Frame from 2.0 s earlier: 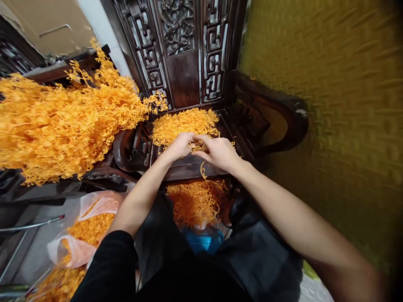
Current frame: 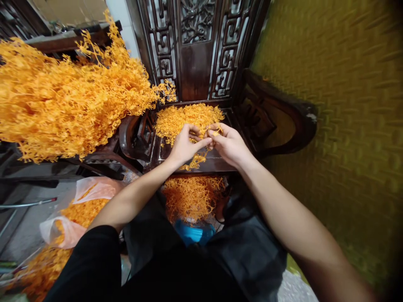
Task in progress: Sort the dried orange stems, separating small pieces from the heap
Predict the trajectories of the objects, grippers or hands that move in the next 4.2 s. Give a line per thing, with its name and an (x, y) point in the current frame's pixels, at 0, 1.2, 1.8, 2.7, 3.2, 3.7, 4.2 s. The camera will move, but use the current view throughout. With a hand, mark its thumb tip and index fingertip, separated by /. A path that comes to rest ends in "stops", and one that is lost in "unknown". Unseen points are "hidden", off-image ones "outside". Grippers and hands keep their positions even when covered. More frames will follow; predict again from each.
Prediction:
branched dried orange stem sprig: (204, 146) (226, 118) (211, 167) (278, 139) (285, 136) (284, 139) (285, 126)
left hand: (211, 139)/(201, 132) (207, 145)/(213, 142) (187, 147)/(179, 125) (135, 149)/(146, 141) (139, 147)/(143, 141) (144, 146)/(143, 142) (134, 146)/(144, 142)
right hand: (206, 132)/(210, 131) (219, 124)/(216, 141) (206, 154)/(214, 155) (291, 124)/(290, 117) (282, 132)/(302, 116) (285, 137)/(301, 117) (294, 106)/(292, 114)

